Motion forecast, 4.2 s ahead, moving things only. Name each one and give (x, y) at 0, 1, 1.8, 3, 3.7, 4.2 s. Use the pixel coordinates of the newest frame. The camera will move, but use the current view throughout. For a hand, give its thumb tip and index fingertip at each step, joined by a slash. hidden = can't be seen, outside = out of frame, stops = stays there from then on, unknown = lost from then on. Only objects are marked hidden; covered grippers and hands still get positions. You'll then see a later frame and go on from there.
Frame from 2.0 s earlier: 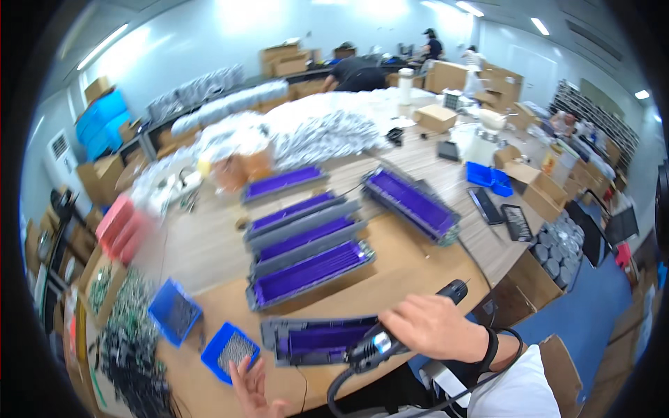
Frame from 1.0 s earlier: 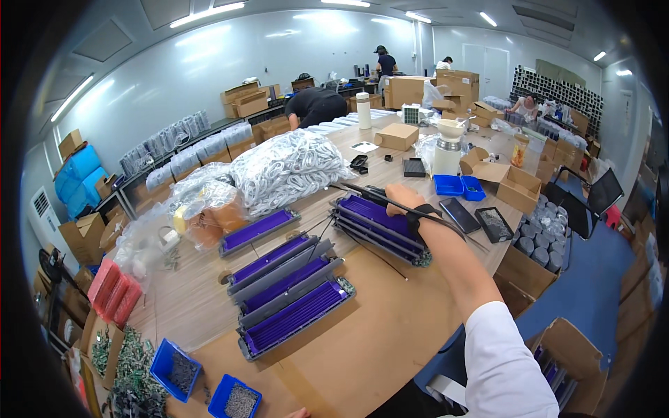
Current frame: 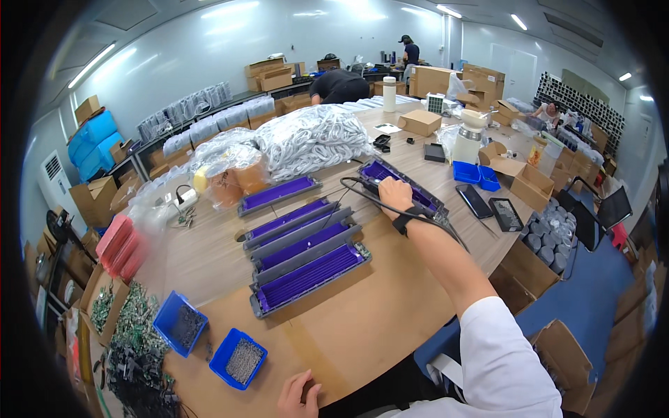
black electric screwdriver: (393, 196) (400, 228) (427, 306) hidden (432, 301) (424, 298)
purple and gray grille housing: (398, 188) (372, 218) stops
purple and gray grille housing: (278, 194) (278, 194) (278, 194) (310, 174) (335, 218) (335, 218)
purple and gray grille housing: (286, 217) (286, 217) (286, 217) (286, 217) (291, 216) (276, 228)
purple and gray grille housing: (295, 230) (295, 230) (295, 230) (295, 230) (296, 227) (283, 239)
left hand: (316, 385)/(310, 372) (285, 394)/(275, 377) (227, 229)/(216, 215) (253, 229)/(252, 224) (276, 231)/(273, 225) (264, 240)/(264, 240)
right hand: (388, 193)/(389, 191) (414, 249)/(423, 229) (451, 309)/(439, 289) (449, 300)/(439, 288) (447, 306)/(438, 288) (444, 301)/(443, 291)

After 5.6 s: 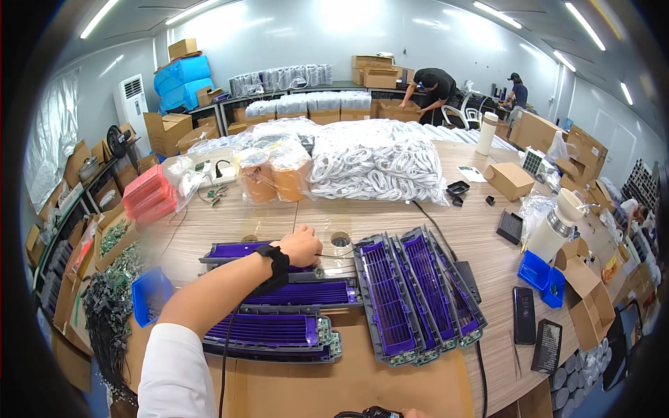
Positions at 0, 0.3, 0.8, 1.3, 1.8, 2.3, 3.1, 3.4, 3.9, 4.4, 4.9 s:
black electric screwdriver: (389, 414) (385, 415) outside outside outside outside (409, 415) (410, 397) (287, 352) (300, 379) outside
purple and gray grille housing: (261, 329) (261, 329) (261, 329) (261, 329) (261, 329) (261, 329) (261, 329) (261, 329) (209, 347) (197, 354) (215, 401)
purple and gray grille housing: (298, 293) (298, 293) (298, 293) (298, 293) (298, 293) (299, 289) (260, 289) (255, 286) stops
blue bin of silver screws: (185, 356) (185, 356) (185, 356) (185, 356) (185, 356) (185, 356) (185, 356) (185, 356) (185, 356) (166, 360) (165, 359)
left hand: (319, 258)/(315, 250) (313, 234)/(308, 232) (383, 289)/(376, 299) (391, 320)/(374, 316) (327, 320)/(323, 305) (284, 296)/(295, 295) (225, 309)/(234, 292) (209, 374)/(207, 355) (213, 417)/(211, 405) (181, 384)/(179, 378) (171, 381)/(167, 376)
right hand: outside outside outside outside outside/(412, 416) outside/(414, 415) outside/(416, 413) (398, 417)/(420, 396) (294, 353)/(279, 342) (308, 380)/(285, 364) outside

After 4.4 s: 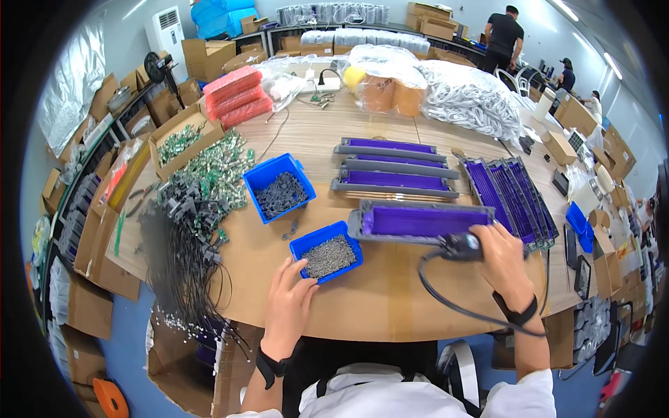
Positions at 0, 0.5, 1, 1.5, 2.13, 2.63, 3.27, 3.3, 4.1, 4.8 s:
black electric screwdriver: (479, 248) (473, 309) (457, 299) (450, 293) (452, 287) (450, 297) (462, 305) (460, 305) (380, 265) (370, 259)
purple and gray grille housing: (421, 223) (413, 284) (424, 274) (405, 280) stops
purple and gray grille housing: (404, 241) (404, 241) (404, 241) (392, 225) stops
blue bin of silver screws: (327, 254) (312, 257) stops
small gray part with black wire: hidden hidden hidden hidden (217, 240) (207, 231) (154, 351) (180, 349) (354, 306) (350, 300)
left hand: (314, 290)/(313, 282) (297, 290)/(294, 284) (388, 259)/(393, 240) (369, 243)/(364, 242) (223, 249)/(216, 238) (216, 227)/(209, 222) (138, 349)/(150, 332) (166, 356)/(175, 341) (357, 287)/(363, 298) (352, 299)/(357, 298)
right hand: (479, 251)/(474, 232) (476, 313)/(468, 296) (459, 298)/(453, 286) (459, 298)/(450, 281) (457, 302)/(456, 278) (456, 304)/(448, 285) (466, 309)/(456, 293) (465, 308)/(455, 292) (386, 279)/(379, 250) (379, 272)/(369, 247)

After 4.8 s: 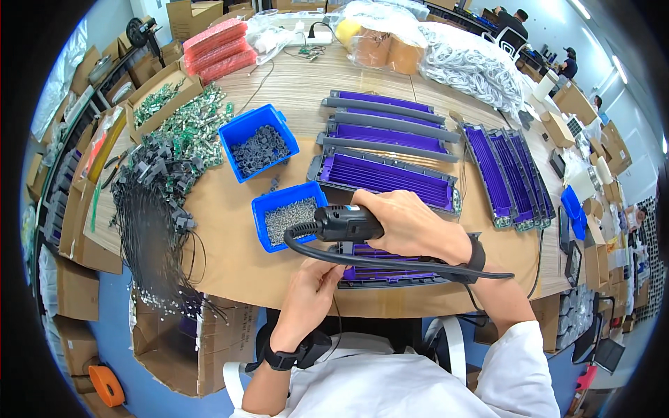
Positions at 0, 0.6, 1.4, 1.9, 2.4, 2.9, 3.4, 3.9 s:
black electric screwdriver: (361, 224) (359, 224) (352, 236) (354, 243) (359, 238) (345, 241) (335, 239) (333, 240)
small gray part with black wire: (337, 270) (322, 269) (330, 276) (328, 279) (334, 275) (324, 278) (313, 284) (309, 279)
left hand: (340, 269)/(345, 267) (327, 265)/(331, 262) (341, 276)/(338, 254) (346, 276)/(339, 259) (348, 275)/(345, 253) (332, 274)/(331, 252) (318, 274)/(316, 258) (321, 278)/(316, 254)
right hand: (370, 238)/(361, 209) (369, 237)/(360, 208) (364, 249)/(359, 224) (359, 260)/(360, 230) (364, 255)/(363, 229) (352, 257)/(349, 231) (341, 257)/(336, 229) (339, 257)/(337, 229)

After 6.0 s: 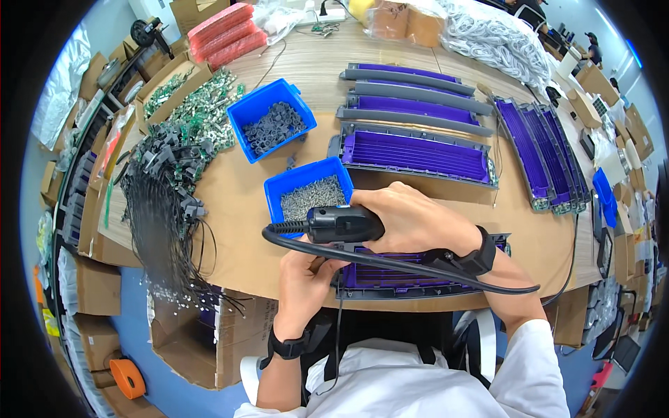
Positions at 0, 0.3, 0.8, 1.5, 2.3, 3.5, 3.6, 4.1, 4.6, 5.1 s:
black electric screwdriver: (353, 225) (352, 226) (353, 225) (454, 146) (405, 161) (419, 163) (419, 163) (418, 162) (411, 157) (416, 162)
small gray part with black wire: (328, 266) (329, 265) (331, 262) (341, 255) (340, 255) (335, 255) stops
left hand: (342, 262)/(338, 240) (344, 260)/(341, 244) (347, 264)/(343, 240) (353, 260)/(348, 238) (352, 259)/(348, 238) (353, 259)/(338, 215) (354, 259)/(340, 216) (354, 261)/(342, 220) (353, 259)/(337, 240) (351, 260)/(339, 235)
right hand: (369, 242)/(360, 215) (368, 244)/(359, 214) (368, 244)/(356, 213) (373, 180)/(384, 123) (347, 172)/(361, 133) (379, 158)/(403, 111) (378, 159)/(402, 111) (372, 162)/(395, 115) (358, 162)/(378, 124) (358, 168)/(380, 129)

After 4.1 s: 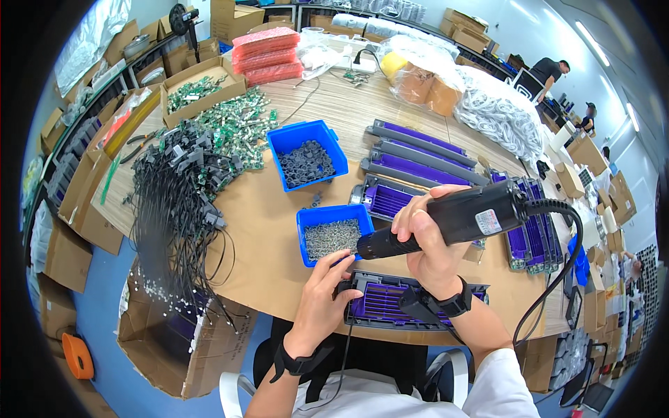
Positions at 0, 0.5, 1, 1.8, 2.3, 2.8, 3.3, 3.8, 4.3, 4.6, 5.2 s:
black electric screwdriver: (444, 222) (436, 217) (439, 221) (445, 222) (444, 224) (444, 225) (444, 225) (441, 224) (463, 224) (459, 239) (446, 243)
left hand: (359, 295)/(356, 258) (358, 293)/(349, 275) (356, 294)/(351, 270) (359, 295)/(355, 261) (360, 295)/(357, 257) (360, 294)/(357, 259) (362, 294)/(359, 260) (361, 295)/(359, 262) (359, 295)/(360, 272) stops
right hand: (412, 216)/(434, 185) (397, 214)/(416, 188) (396, 218)/(417, 192) (410, 216)/(434, 188) (417, 219)/(440, 187) (413, 222)/(435, 188) (407, 222)/(430, 188) (399, 225)/(420, 191) (410, 234)/(432, 197) (394, 263)/(405, 224) (386, 268)/(394, 234)

